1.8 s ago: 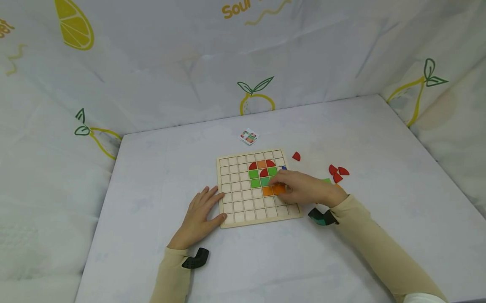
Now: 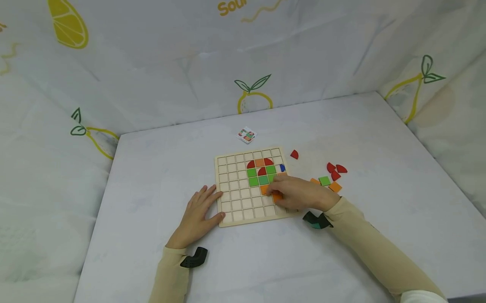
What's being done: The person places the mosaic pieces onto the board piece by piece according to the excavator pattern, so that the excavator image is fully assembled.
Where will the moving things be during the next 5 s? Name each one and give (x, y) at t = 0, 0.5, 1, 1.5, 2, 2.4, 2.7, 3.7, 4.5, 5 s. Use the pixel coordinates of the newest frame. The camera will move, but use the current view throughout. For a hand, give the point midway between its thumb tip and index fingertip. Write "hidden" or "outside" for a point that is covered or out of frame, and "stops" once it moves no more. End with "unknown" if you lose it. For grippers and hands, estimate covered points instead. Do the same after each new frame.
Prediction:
orange square tile: (314, 181) (311, 180) (309, 178) (301, 169) (301, 169) (300, 170) (301, 169) (270, 189) (267, 197) (267, 197)
right hand: (278, 200) (299, 179) (314, 176) (308, 169) (307, 169) (306, 169) (304, 171) (273, 192) (270, 202) (266, 197)

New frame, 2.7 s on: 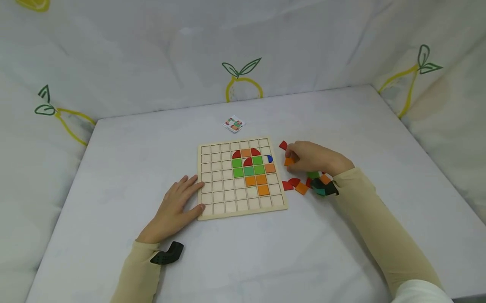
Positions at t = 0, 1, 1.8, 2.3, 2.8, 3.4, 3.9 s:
orange square tile: (289, 162) (255, 181) (252, 190) stops
right hand: (293, 164) (258, 184) (255, 195) (251, 190) (269, 165) (291, 145) (292, 151)

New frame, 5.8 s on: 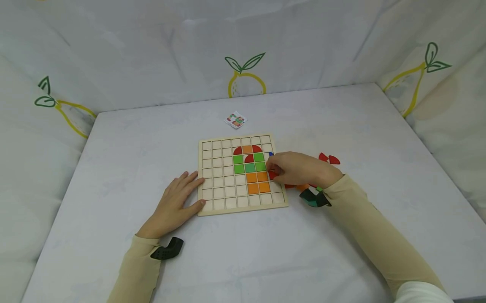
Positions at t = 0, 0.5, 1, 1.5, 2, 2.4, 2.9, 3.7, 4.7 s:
red quarter-circle tile: (289, 186) (289, 186) (288, 183) (288, 171) (288, 168) (285, 158) (275, 171) (275, 185) (274, 186)
right hand: (276, 178) (276, 176) (294, 176) (292, 171) (292, 172) (287, 164) (283, 174) (282, 185) (284, 187)

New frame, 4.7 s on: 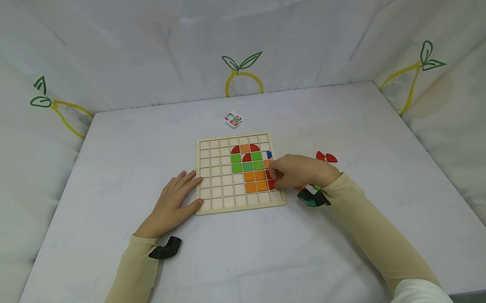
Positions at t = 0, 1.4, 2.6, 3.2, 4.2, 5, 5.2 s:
red quarter-circle tile: hidden hidden (292, 172) (275, 159) (234, 175) (238, 177) (238, 178)
right hand: (282, 186) (279, 176) (297, 176) (278, 166) (238, 181) (241, 184) (241, 183)

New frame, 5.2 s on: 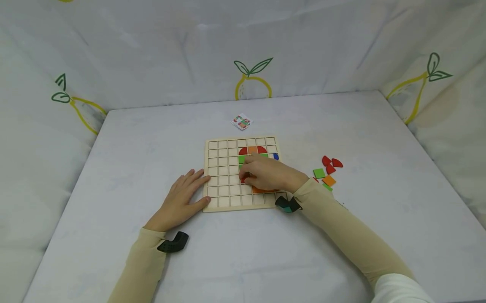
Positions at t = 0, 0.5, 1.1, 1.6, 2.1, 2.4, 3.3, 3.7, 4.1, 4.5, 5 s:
red quarter-circle tile: (326, 160) (326, 160) (326, 160) (326, 160) (327, 158) (326, 158) (279, 163) (259, 172) (249, 179) (245, 186) (246, 187)
right hand: (248, 183) (249, 177) (287, 150) (328, 152) (330, 163) (329, 162) (284, 167) (264, 177) (251, 184) (248, 192) (247, 191)

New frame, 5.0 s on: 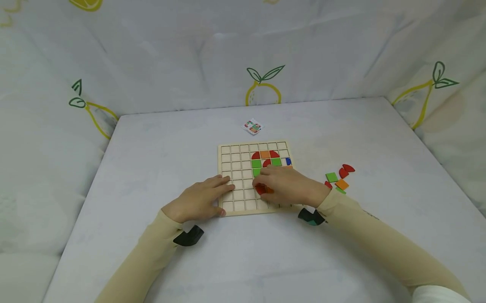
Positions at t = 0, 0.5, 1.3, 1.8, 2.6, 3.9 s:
orange square tile: (342, 184) (342, 184) (342, 184) (342, 184) (342, 184) (332, 170)
right hand: (263, 194) (262, 196) (285, 178) (315, 171) (344, 175) (335, 172)

